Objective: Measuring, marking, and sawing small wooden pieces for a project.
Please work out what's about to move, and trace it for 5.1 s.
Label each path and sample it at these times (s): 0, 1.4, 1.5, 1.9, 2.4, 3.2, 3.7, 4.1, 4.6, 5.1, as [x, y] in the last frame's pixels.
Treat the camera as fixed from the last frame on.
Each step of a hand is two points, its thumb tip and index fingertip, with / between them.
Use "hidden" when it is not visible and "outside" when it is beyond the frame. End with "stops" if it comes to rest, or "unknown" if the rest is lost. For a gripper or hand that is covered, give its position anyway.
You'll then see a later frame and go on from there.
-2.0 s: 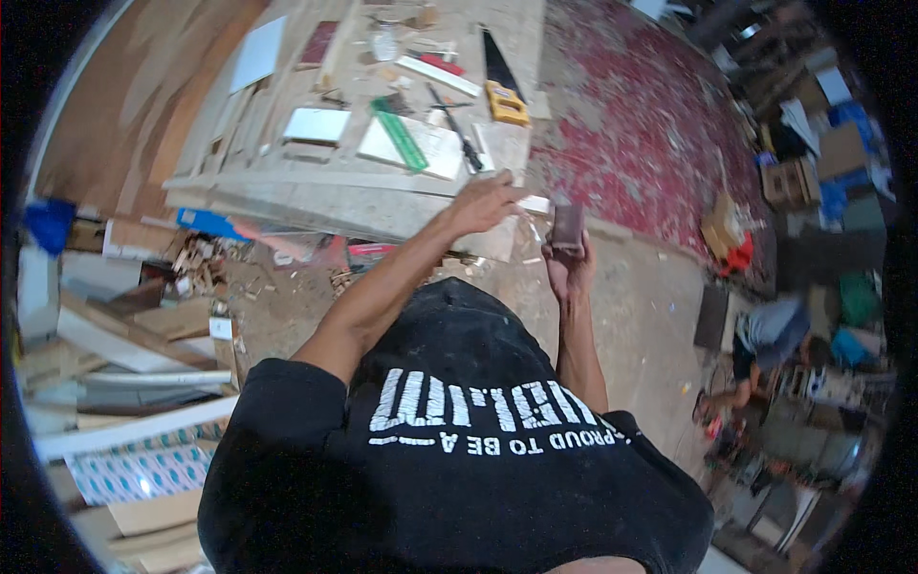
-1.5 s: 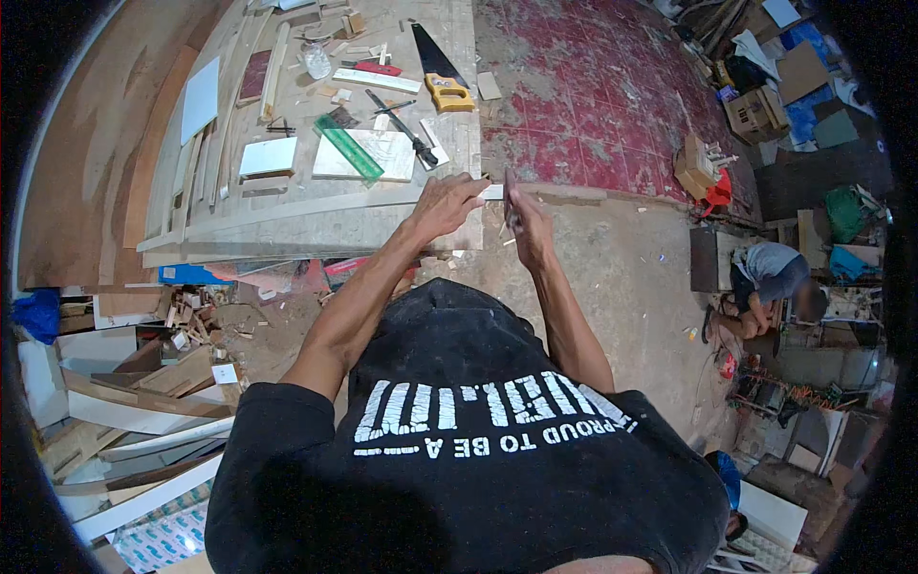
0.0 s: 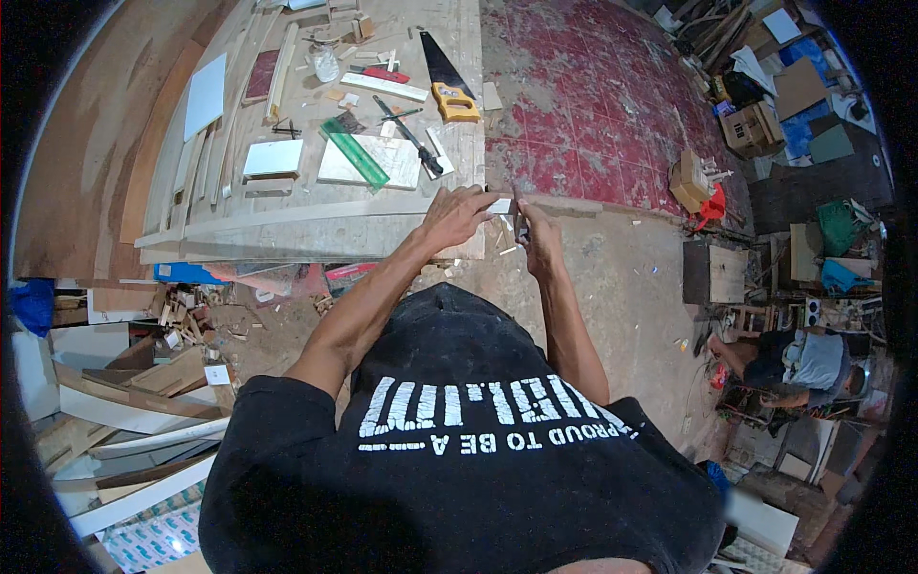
sanding block: [516, 212] [547, 345] [540, 338] [468, 245] [341, 203] [317, 198] [330, 200] [341, 201] stops
long pale wooden strip: [318, 210] [315, 235] stops
small notched wooden piece: [268, 187] [268, 187] [268, 187] [268, 187] [268, 187] [268, 187] [264, 182] [258, 180] [296, 212] [395, 229]
left hand: [488, 215]/[495, 196] [496, 241]/[499, 235] [484, 244]/[487, 235] [348, 296]/[346, 295] [292, 387]/[290, 388] [292, 386]/[292, 386] [365, 442]/[365, 444] [338, 419]/[338, 422] [284, 246]/[292, 243] [404, 241]/[403, 244]
right hand: [523, 201]/[515, 208] [544, 339]/[540, 343] [536, 333]/[534, 337] [463, 253]/[471, 233] [353, 210]/[347, 193] [320, 204]/[317, 193] [285, 188]/[283, 179] [279, 190]/[279, 180] [318, 211]/[315, 213] [412, 254]/[417, 248]

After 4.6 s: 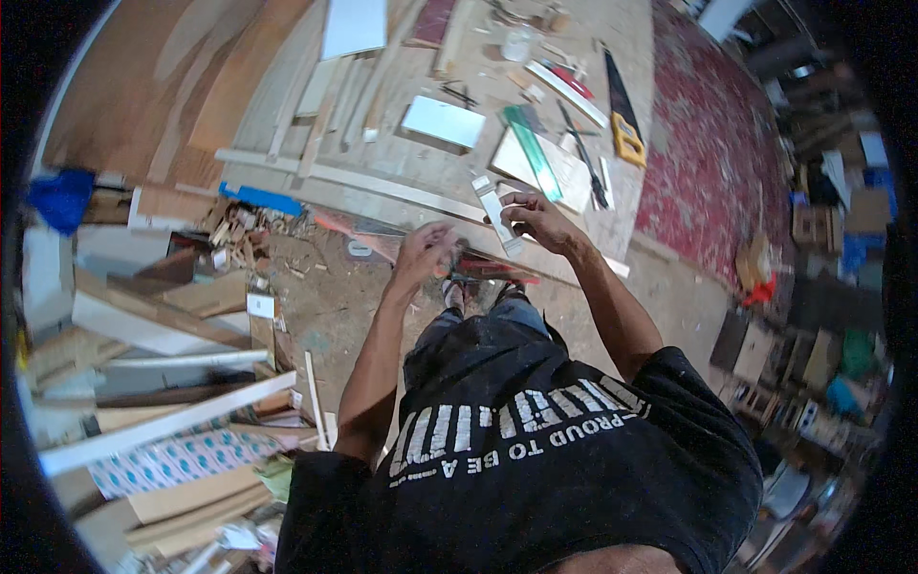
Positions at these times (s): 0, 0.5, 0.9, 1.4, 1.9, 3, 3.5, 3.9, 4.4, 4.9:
long pale wooden strip: [416, 195] [416, 195] [416, 195] [401, 211] [400, 214] [398, 218] [397, 220] [397, 219] stops
small notched wooden piece: [496, 214] [577, 261] [618, 272] [611, 264] [615, 269] hidden [615, 260] [615, 267] [621, 270] [622, 270]
short flat wooden stick: [607, 182] [607, 182] [607, 182] [607, 182] [607, 182] [607, 182] [611, 184] [659, 227] [633, 256] [636, 256]
left hand: [455, 236]/[455, 231] [564, 266]/[559, 268] [578, 293]/[567, 283] [584, 269]/[596, 243] [592, 270]/[595, 261] stops
right hand: [505, 214]/[497, 213] [573, 285]/[573, 278] [611, 287]/[612, 282] [607, 275]/[603, 268] [609, 291]/[609, 274] [616, 242]/[619, 214] [606, 216]/[606, 194] [642, 247]/[644, 241] [618, 276]/[614, 275] [616, 276]/[616, 274]

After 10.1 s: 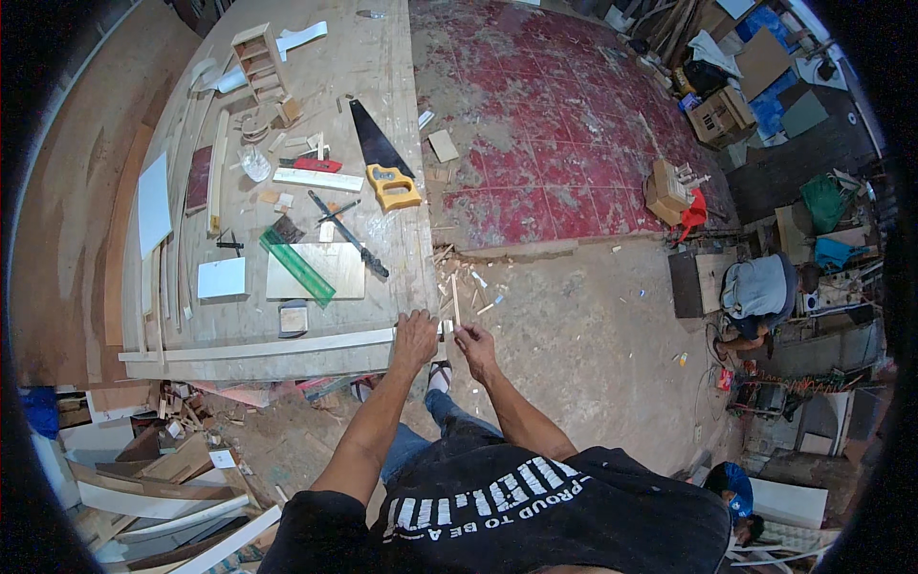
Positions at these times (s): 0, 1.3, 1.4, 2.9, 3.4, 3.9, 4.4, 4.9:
small notched wooden piece: [440, 327] [437, 331] [436, 329] [385, 338] [385, 338] [385, 338] [385, 338] [413, 333]
short flat wooden stick: [456, 301] [455, 301] [454, 301] [293, 349] [265, 322] stops
dark marking pen: [339, 211] [339, 211] [339, 211] [339, 211] [339, 211] [338, 216] [409, 237] [486, 264]
left hand: [435, 335]/[432, 326] [420, 336]/[423, 330] [420, 335]/[423, 330] [341, 438]/[331, 428] [294, 456]/[287, 448] [291, 456]/[284, 445] [378, 396]/[369, 382] [441, 363]/[427, 334]
right hand: [456, 328]/[454, 327] [457, 327]/[454, 326] [458, 326]/[455, 325] [324, 359]/[321, 347] [311, 270]/[311, 257] [352, 216]/[346, 209] [420, 219]/[416, 210] [492, 258]/[488, 250]

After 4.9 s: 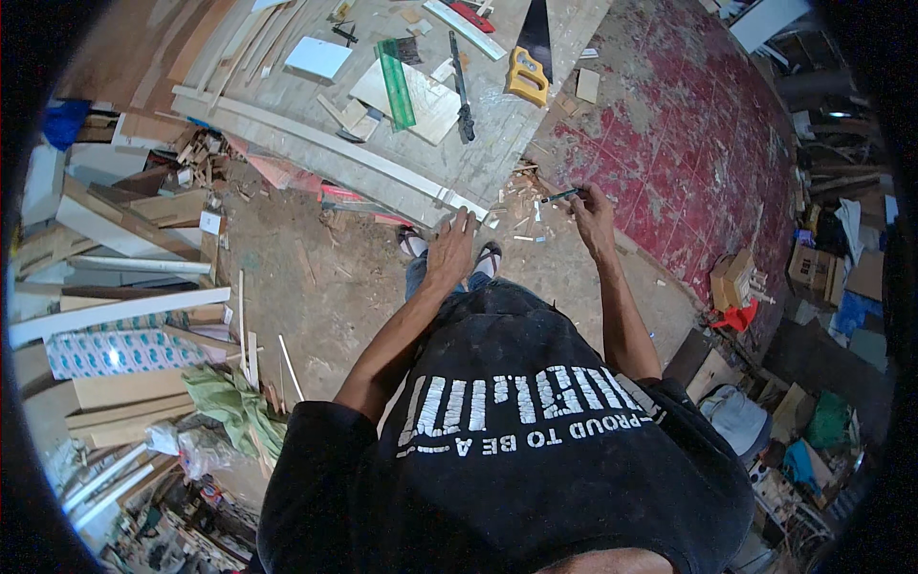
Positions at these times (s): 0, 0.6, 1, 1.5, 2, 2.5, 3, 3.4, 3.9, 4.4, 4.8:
small notched wooden piece: [459, 204] [450, 203] [452, 200] [446, 199] [443, 200] [443, 200] [444, 200] [443, 199] [452, 206] [473, 211] [489, 208]
dark marking pen: [564, 195] [531, 158] [447, 156] [438, 163] [438, 164] [441, 156] [436, 167] [436, 159] [503, 153] [588, 258] [595, 308]
left hand: [462, 249]/[468, 216] [463, 247]/[469, 214] [475, 235]/[470, 212] [472, 229]/[467, 208] [471, 231]/[465, 209] [471, 229]/[467, 209] [470, 234]/[467, 209] [471, 230]/[468, 207] [471, 240]/[470, 216] [469, 213]/[468, 208] [470, 206]/[467, 201]
right hand: [572, 195]/[572, 187] [527, 173]/[526, 170] [444, 172]/[449, 171] [436, 183]/[443, 179] [441, 177]/[446, 171] [437, 172]/[443, 176] [436, 183]/[446, 184] [442, 172]/[450, 167] [500, 169]/[507, 168] [578, 270]/[584, 271] [583, 315]/[584, 318]

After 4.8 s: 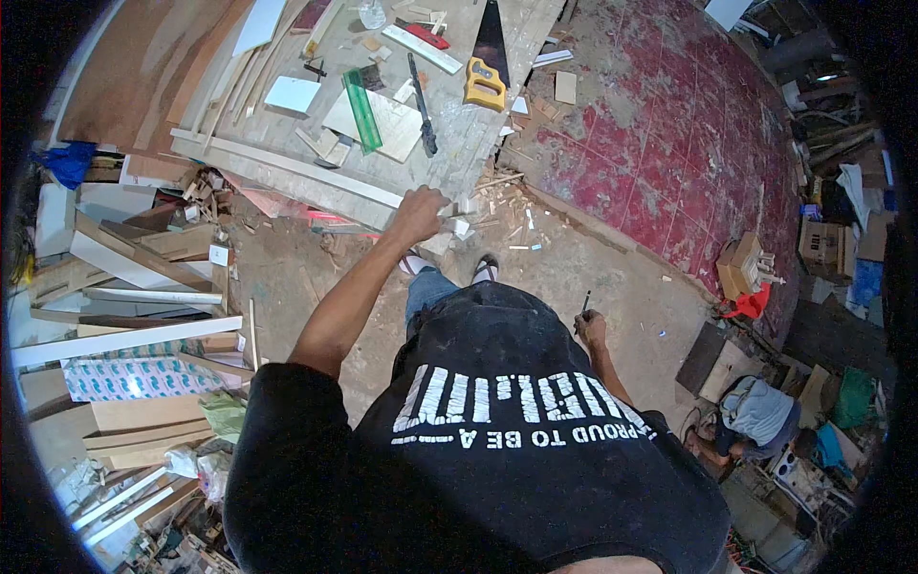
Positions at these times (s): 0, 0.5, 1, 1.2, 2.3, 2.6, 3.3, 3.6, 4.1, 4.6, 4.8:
small notched wooden piece: [442, 211] [301, 172] [239, 136] [250, 125] [277, 116] stops
dark marking pen: [585, 306] [561, 255] [480, 292] [467, 299] [469, 311] [480, 316] [423, 180] [403, 110] [370, 73] stops
yellow-handled hand saw: [488, 60] [488, 60] [488, 60] [488, 60] [488, 60] [488, 60] [488, 60] [488, 60] [481, 52] [491, 53] [518, 60]
left hand: [440, 215]/[438, 210] [323, 174]/[325, 169] [278, 127]/[278, 132] [293, 121]/[288, 126] [309, 126]/[311, 126] [299, 130]/[310, 127] [339, 228]/[346, 226] [310, 268]/[312, 260] [320, 264]/[320, 264] [348, 297]/[351, 285] [353, 266]/[362, 253]
right hand: [575, 315]/[578, 318] [556, 263]/[556, 268] [486, 306]/[487, 311] [474, 317]/[475, 323] [476, 325]/[476, 331] [481, 328]/[483, 334] [432, 200]/[438, 201] [412, 130]/[416, 131] [480, 114]/[484, 93] [490, 95]/[489, 69] [524, 114]/[529, 86]

